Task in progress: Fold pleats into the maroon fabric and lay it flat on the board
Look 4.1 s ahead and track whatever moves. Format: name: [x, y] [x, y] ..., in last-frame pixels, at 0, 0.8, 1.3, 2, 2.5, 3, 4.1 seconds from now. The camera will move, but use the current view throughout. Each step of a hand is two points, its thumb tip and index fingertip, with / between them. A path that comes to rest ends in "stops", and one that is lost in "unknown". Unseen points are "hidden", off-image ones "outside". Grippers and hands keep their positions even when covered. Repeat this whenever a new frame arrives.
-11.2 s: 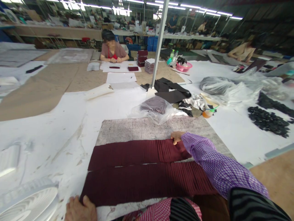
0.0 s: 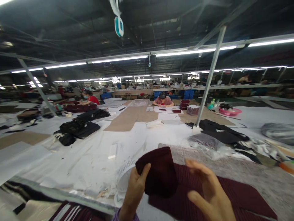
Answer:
stack of maroon fabric pieces: [159, 172] [177, 185] [174, 184] [182, 197] [180, 200] [181, 199] [181, 188]
left hand: [150, 163]/[152, 158] [171, 180]/[171, 170] unknown
right hand: [183, 190]/[185, 165] [179, 171]/[175, 171] [182, 182]/[181, 180] [183, 182]/[185, 181] [184, 184]/[186, 186] [186, 191]/[186, 186] [183, 174]/[181, 171]

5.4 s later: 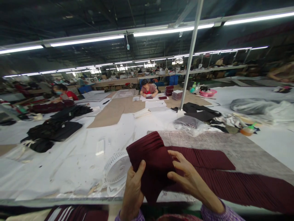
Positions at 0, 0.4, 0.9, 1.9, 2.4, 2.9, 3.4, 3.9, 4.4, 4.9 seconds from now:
stack of maroon fabric pieces: [152, 166] [159, 168] [159, 166] [160, 171] [160, 170] [161, 169] [162, 171] [162, 171] [161, 171] [160, 174]
left hand: [144, 159]/[141, 151] [152, 160]/[150, 147] [154, 161]/[149, 147] [155, 165]/[156, 156] [155, 163]/[155, 155] [157, 164]/[157, 156] stops
right hand: [166, 172]/[170, 176] [168, 165]/[165, 164] [167, 165]/[164, 161] [165, 167]/[162, 163] [165, 166]/[162, 161] [166, 165]/[163, 163] [171, 161]/[171, 150] [168, 160]/[168, 156] [170, 163]/[167, 155] [164, 163]/[161, 157]

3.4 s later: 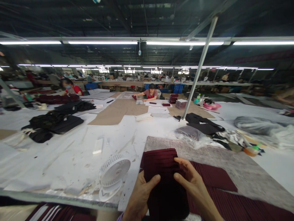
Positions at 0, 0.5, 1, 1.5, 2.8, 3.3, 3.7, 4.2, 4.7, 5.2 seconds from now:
right hand: [175, 172]/[175, 160] [172, 171]/[172, 166] [174, 175]/[171, 166] [167, 174]/[164, 167] [173, 171]/[174, 157] [171, 173]/[166, 167] [168, 174]/[163, 166] [169, 175]/[163, 169] [172, 168]/[168, 166] [176, 171]/[175, 158]

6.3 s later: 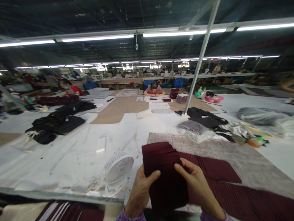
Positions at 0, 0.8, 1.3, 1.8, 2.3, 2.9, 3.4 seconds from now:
stack of maroon fabric pieces: [164, 176] [170, 164] [192, 161] [248, 174] [234, 173] [230, 172] hidden
left hand: [161, 170]/[155, 151] [169, 160]/[165, 151] [185, 156]/[180, 150] [168, 164]/[161, 158] stops
right hand: [175, 165]/[176, 171] [175, 156]/[175, 156] [203, 152]/[197, 153] [233, 149]/[237, 156] [222, 159]/[223, 160] [221, 159]/[223, 160] unknown

